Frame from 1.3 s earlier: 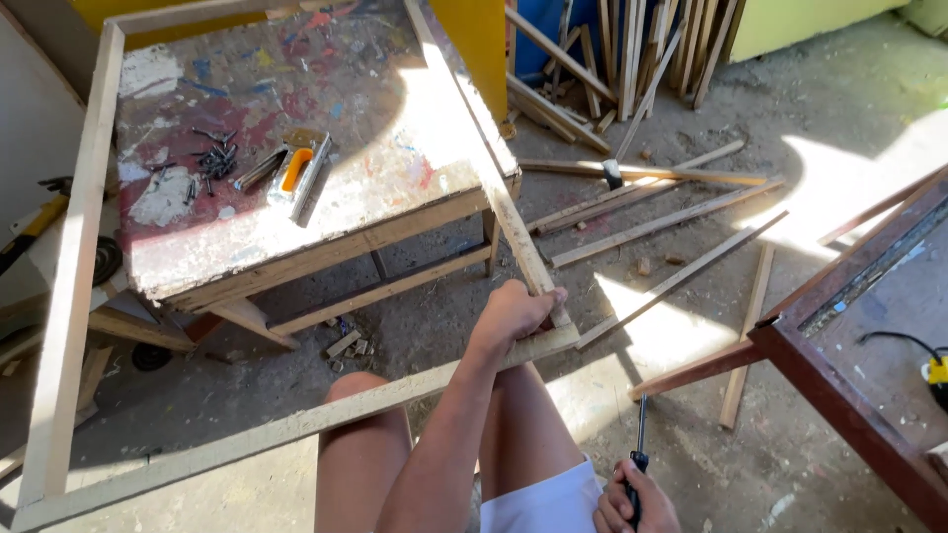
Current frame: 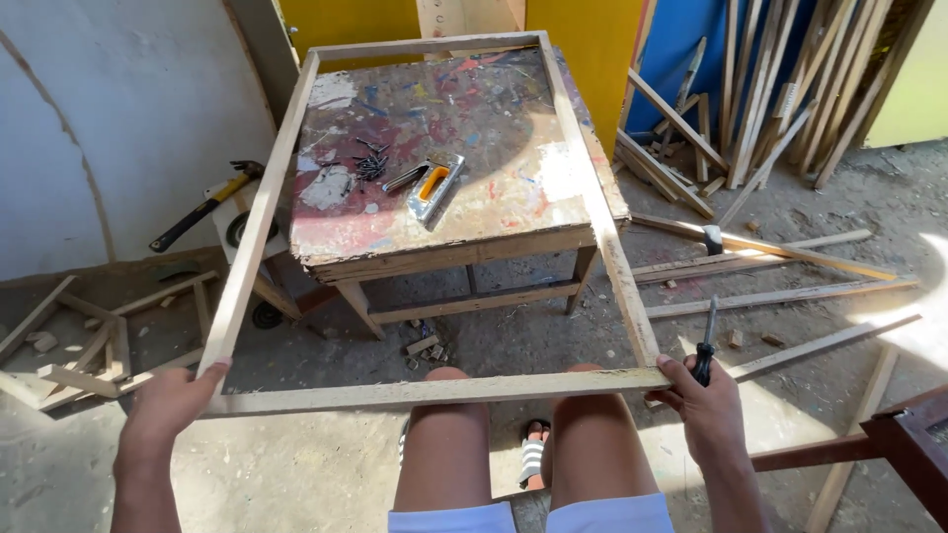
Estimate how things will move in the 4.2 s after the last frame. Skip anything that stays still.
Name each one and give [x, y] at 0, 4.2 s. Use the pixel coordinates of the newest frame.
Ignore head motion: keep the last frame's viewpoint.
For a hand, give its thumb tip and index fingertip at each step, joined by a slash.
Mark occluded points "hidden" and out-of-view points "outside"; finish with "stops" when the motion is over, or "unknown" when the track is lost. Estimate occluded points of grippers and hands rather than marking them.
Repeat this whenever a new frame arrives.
rectangular wooden frame: [437, 391] [563, 401]
left hand: [224, 358]/[209, 387] [340, 206]/[342, 201]

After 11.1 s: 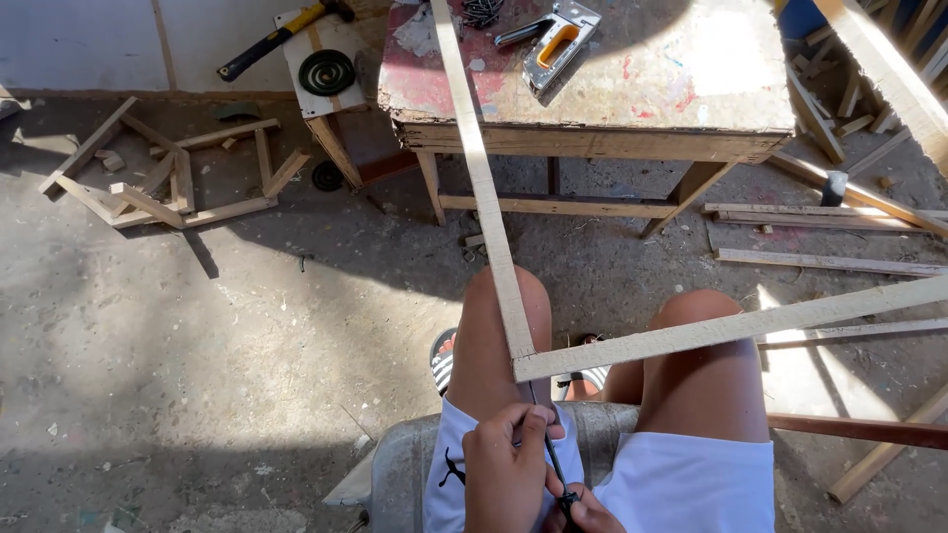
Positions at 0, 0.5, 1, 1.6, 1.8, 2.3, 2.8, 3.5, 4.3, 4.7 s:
black-handled screwdriver: hidden hidden [565, 489] [566, 495] [570, 492] [570, 491] [562, 491] [571, 478] [719, 435] [694, 390]
left hand: [535, 406]/[556, 429] [537, 401]/[555, 423] [546, 401]/[553, 427] [548, 406]/[556, 429] [541, 406]/[557, 421] [546, 401]/[552, 428] [548, 403]/[546, 428] [499, 384]/[498, 379] [524, 318]/[523, 318] [495, 83]/[503, 78]

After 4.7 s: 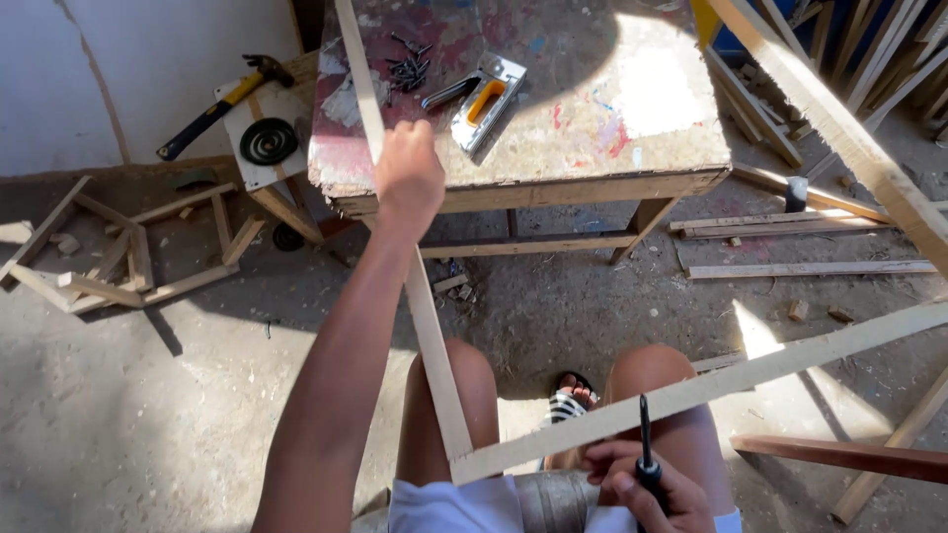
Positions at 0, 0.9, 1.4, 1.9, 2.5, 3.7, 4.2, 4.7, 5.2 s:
black-handled screwdriver: [647, 468] [613, 478] outside outside outside hidden outside stops
small black screw: hidden hidden [504, 454] [512, 483] [486, 501] hidden [489, 481] stops
small black screw: hidden [467, 200] hidden hidden hidden [449, 501] [427, 389] [429, 372] [433, 363]
left hand: [418, 154]/[426, 147] [468, 222]/[476, 198] [521, 474]/[548, 476] [531, 504]/[544, 517] [496, 510]/outside [455, 512]/[461, 532] [433, 403]/[442, 398] [438, 387]/[441, 381] [443, 377]/[443, 373]
right hand: [623, 477]/[607, 495] [594, 498]/[589, 462] outside/[585, 505] outside/[582, 531] outside unknown

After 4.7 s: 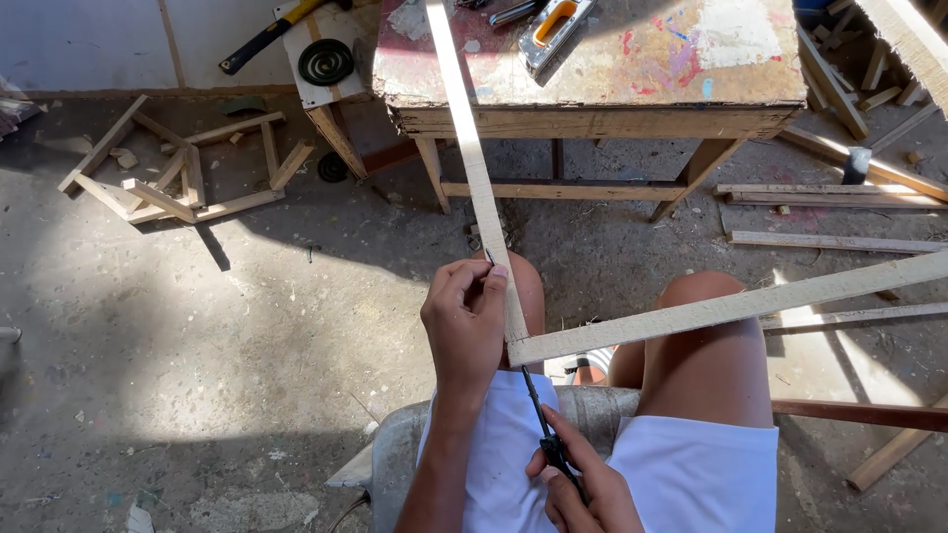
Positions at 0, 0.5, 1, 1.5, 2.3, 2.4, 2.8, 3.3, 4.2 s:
rectangular wooden frame: [751, 303] [751, 303] [756, 294] [830, 229] [797, 206] [805, 203] [817, 221] [828, 220] [818, 228]
black-handled screwdriver: [550, 444] [552, 443] [550, 431] [612, 387] [595, 366] [600, 367] [589, 384] [594, 395] [599, 403]
small black screw: [524, 373] [526, 371] [526, 362] [569, 313] [542, 277] [548, 279] [563, 301] [556, 312] [560, 318]
small black screw: [489, 258] [493, 251] [499, 167] [501, 162] [487, 146] [494, 149] [512, 177] [514, 193] [516, 196]
left hand: [497, 271]/[499, 269] [502, 264]/[501, 263] [507, 175]/[514, 183] [513, 177]/[526, 177] [501, 162]/[510, 164] [508, 167]/[516, 168] [528, 193]/[533, 194] [530, 205]/[534, 207] [534, 211]/[539, 214]
right hand: [550, 472]/[540, 407] [553, 466]/[545, 409] [551, 445]/[560, 420] [624, 410]/[619, 393] [604, 380]/[599, 356] [618, 371]/[612, 375] [594, 411]/[595, 380] [610, 395]/[610, 404] [597, 421]/[597, 401]

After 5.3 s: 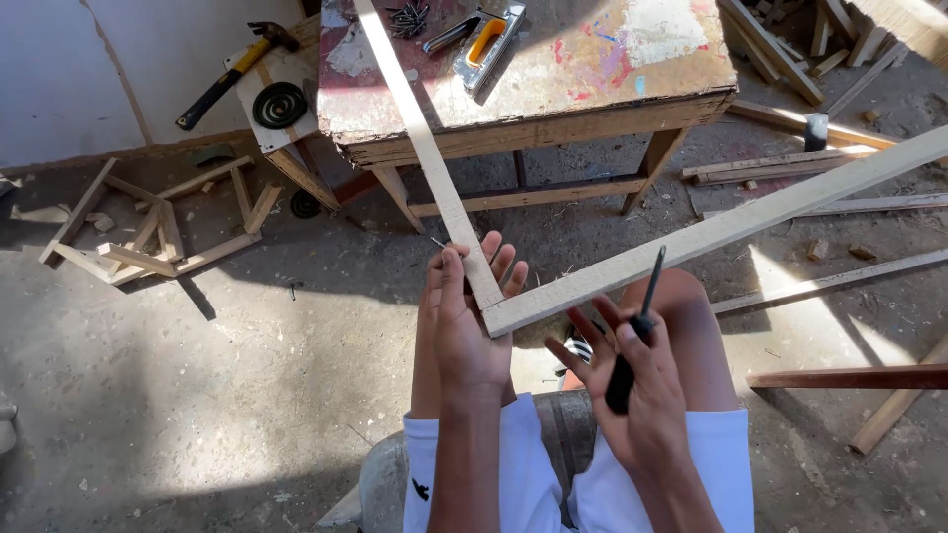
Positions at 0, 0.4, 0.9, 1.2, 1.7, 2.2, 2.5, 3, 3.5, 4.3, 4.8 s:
rectangular wooden frame: [733, 224] [707, 237] [718, 233] [715, 234] [706, 252] [706, 256] [706, 256] [706, 256] [693, 255] stops
black-handled screwdriver: [640, 326] [604, 312] [609, 311] [607, 313] [601, 325] [575, 429] [553, 444] [549, 446] [536, 446] [542, 444] [534, 446]
small black screw: [438, 243] [462, 288] [490, 342] [487, 342] [482, 357] [490, 360] [491, 359] stops
left hand: [450, 257]/[465, 255] [479, 371]/[495, 381] [495, 356]/[509, 364] [487, 354]/[508, 364] [490, 365]/[505, 381] [501, 363]/[516, 379] [501, 366]/[514, 384] [502, 365]/[515, 391] [464, 336]/[476, 354] [499, 364]/[504, 394] [497, 365]/[505, 391]
right hand: [619, 334]/[623, 326] [591, 312]/[594, 306] [594, 315]/[598, 310] [590, 317]/[596, 313] [587, 321]/[593, 321] [565, 438]/[562, 403] [549, 459]/[541, 422] [540, 461]/[547, 431] [543, 447]/[523, 434] [549, 442]/[544, 456] [541, 449]/[525, 468]

